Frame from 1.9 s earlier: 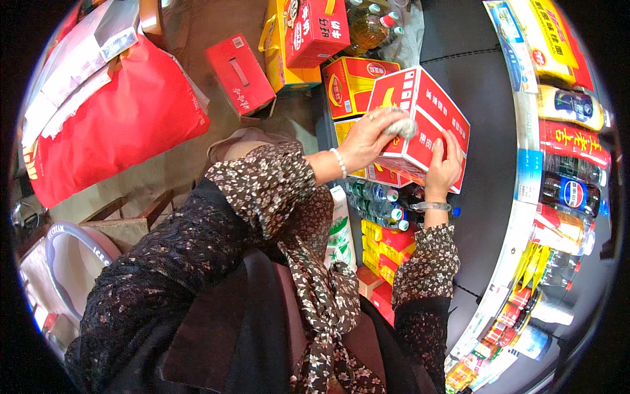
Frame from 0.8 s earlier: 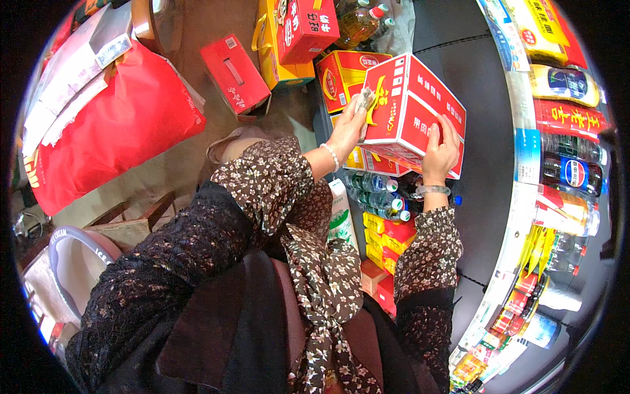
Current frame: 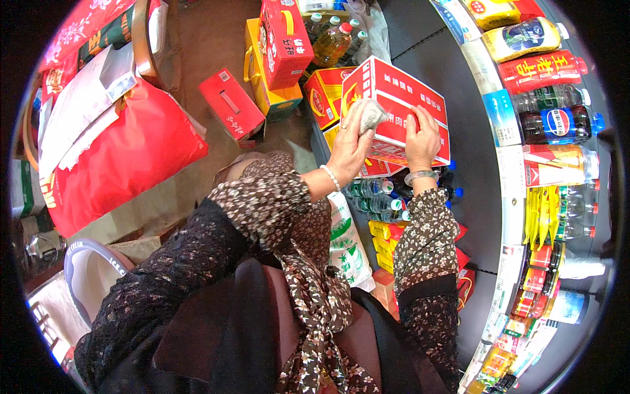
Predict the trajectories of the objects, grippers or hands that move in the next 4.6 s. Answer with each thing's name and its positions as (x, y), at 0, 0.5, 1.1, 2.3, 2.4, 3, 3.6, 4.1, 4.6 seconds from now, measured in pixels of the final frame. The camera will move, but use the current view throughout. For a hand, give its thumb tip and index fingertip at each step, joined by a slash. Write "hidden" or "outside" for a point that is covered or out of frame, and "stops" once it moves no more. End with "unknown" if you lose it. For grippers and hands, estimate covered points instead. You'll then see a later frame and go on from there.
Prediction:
red and white cardboard box: (396, 112) (394, 112) (396, 117) (399, 126) (404, 130) (394, 120) (390, 118) (397, 120) (401, 119)
grey-white cleaning rag: (371, 115) (358, 136) (392, 63) (414, 93) (398, 112) (409, 96) (443, 108) (409, 74) (447, 153)
left hand: (366, 131)/(360, 103) (355, 152)/(361, 126) (386, 87)/(391, 69) (413, 75)/(418, 76) (399, 71)/(398, 61) (365, 90)/(356, 79) (370, 97)/(363, 80) (369, 97)/(359, 80) (378, 142)/(372, 94)
right hand: (411, 116)/(415, 108) (411, 115)/(416, 109) (409, 118)/(414, 110) (417, 126)/(426, 114) (417, 125)/(424, 114) (378, 96)/(388, 84) (429, 104)/(440, 98) (389, 85)/(387, 77) (453, 146)/(454, 140)

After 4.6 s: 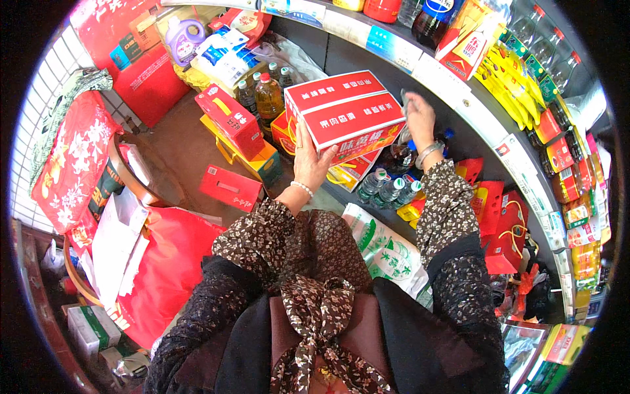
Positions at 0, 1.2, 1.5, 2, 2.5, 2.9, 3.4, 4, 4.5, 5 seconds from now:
red and white cardboard box: (345, 116) (331, 103) (342, 106) (343, 108) (344, 105) (340, 105) (340, 104) (341, 107) (340, 106) (335, 106)
grey-white cleaning rag: (406, 110) (322, 134) (310, 120) (294, 146) (321, 122) (379, 141) (364, 128) (324, 140) (386, 146) (353, 83)
left hand: (337, 147)/(304, 117) (328, 139)/(318, 122) (314, 130)/(308, 107) (301, 145)/(286, 135) (336, 122)/(313, 118) (381, 151)/(383, 137) (361, 133)/(360, 121) (333, 137)/(319, 141) (385, 140)/(377, 142) (368, 104)/(359, 89)
right hand: (405, 101)/(403, 95) (347, 108)/(338, 103) (377, 88)/(380, 76) (375, 95)/(378, 86) (372, 97)/(376, 85) (375, 96)/(374, 85) (378, 96)/(375, 85) (377, 96)/(375, 85) (377, 96)/(374, 85) (378, 101)/(375, 88)

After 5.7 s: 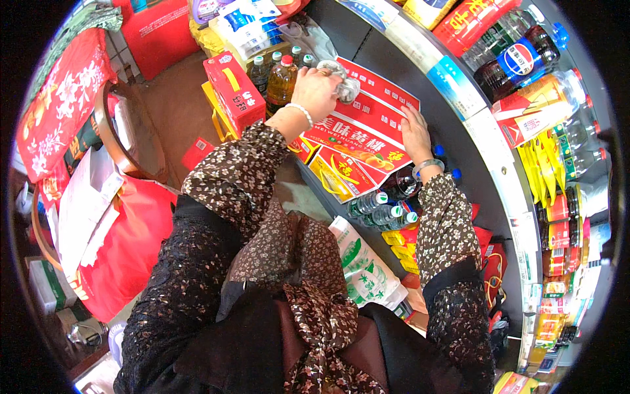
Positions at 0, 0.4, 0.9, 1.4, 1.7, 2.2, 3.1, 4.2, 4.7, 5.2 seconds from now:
red and white cardboard box: (362, 116) (362, 117) (364, 113) (364, 114) (365, 118) (365, 123) (379, 133) hidden (379, 131) (378, 132)
grey-white cleaning rag: (341, 81) (336, 63) (319, 63) (314, 97) (331, 125) (311, 73) (330, 145) (338, 104) (334, 133) (353, 137)
left hand: (335, 93)/(337, 81) (340, 76)/(327, 61) (333, 81)/(326, 64) (340, 118)/(317, 98) (335, 146)/(330, 129) (314, 75)/(313, 79) (340, 154)/(345, 144) (346, 96)/(345, 98) (345, 138)/(341, 132) (359, 146)/(359, 129)
right hand: (403, 119)/(404, 107) (403, 119)/(405, 107) (381, 131)/(391, 116) (384, 119)/(384, 109) (369, 109)/(381, 100) (366, 110)/(381, 100) (394, 128)/(398, 111) unknown

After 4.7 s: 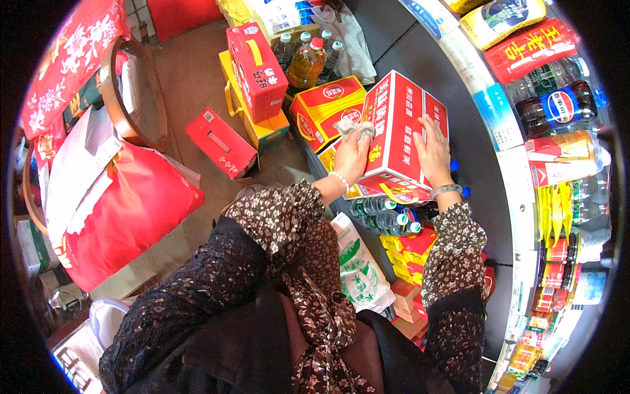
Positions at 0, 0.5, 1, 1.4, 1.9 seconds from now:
grey-white cleaning rag: (355, 129) (378, 138) (394, 79) (402, 81) (400, 74)
left hand: (367, 137)/(362, 129) (383, 150)/(386, 131) (403, 89)/(400, 69) (406, 83)/(395, 73) (404, 76)/(390, 68)
right hand: (414, 135)/(422, 118) (413, 134)/(420, 118) (409, 134)/(419, 119) (417, 140)/(426, 125) (410, 167)/(416, 158)

